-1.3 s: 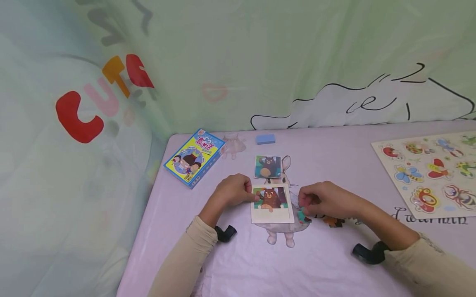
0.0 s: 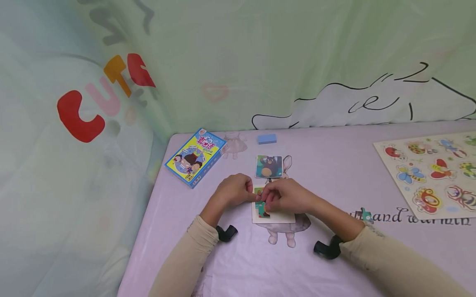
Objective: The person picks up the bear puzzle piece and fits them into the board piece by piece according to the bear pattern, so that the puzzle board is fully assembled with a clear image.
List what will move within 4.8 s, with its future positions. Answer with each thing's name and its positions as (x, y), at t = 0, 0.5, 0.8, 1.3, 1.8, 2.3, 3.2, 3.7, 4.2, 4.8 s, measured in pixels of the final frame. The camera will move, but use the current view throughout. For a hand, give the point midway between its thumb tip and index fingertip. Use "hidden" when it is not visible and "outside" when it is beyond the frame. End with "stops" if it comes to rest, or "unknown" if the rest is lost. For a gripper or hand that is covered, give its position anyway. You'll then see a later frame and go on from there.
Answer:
right hand: (276, 206) (274, 207) (275, 205) (278, 207) (278, 207) (277, 210) (278, 205) (288, 203) (322, 204) (340, 218)

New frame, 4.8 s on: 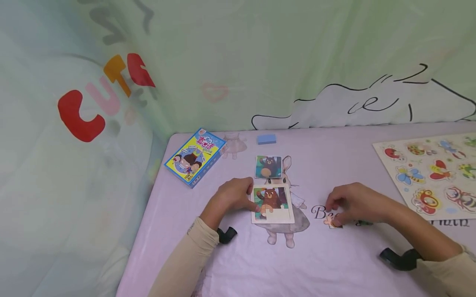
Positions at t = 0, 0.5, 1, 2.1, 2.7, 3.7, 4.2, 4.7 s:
orange and brown puzzle piece: (333, 221) (333, 219) (329, 212) (292, 202) (277, 206) (271, 207) stops
right hand: (339, 218) (343, 220) (340, 213) (305, 200) (292, 204) (286, 205) (286, 204) (290, 202)

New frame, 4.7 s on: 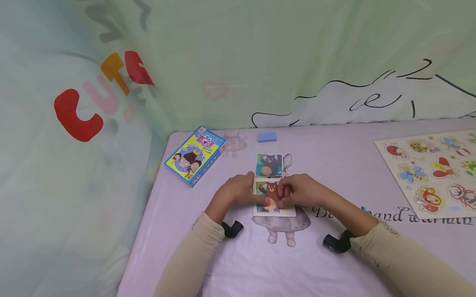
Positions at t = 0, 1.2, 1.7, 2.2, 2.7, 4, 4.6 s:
right hand: (291, 200) (291, 201) (291, 202) (290, 201) (293, 202) (365, 209) (371, 212)

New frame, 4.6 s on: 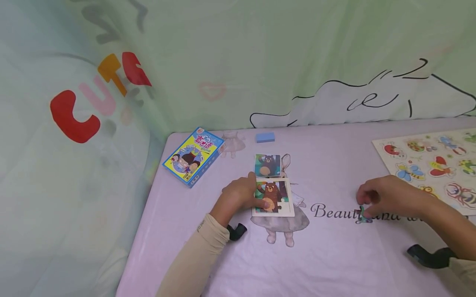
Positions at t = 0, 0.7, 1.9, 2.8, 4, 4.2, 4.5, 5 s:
teal puzzle piece with pale blue spot: (363, 214) (364, 215) (320, 209) (286, 205) stops
left hand: (270, 191) (270, 190) (270, 192) (270, 189) (287, 199) stops
right hand: (369, 211) (370, 211) (329, 203) (299, 200) (299, 204) stops

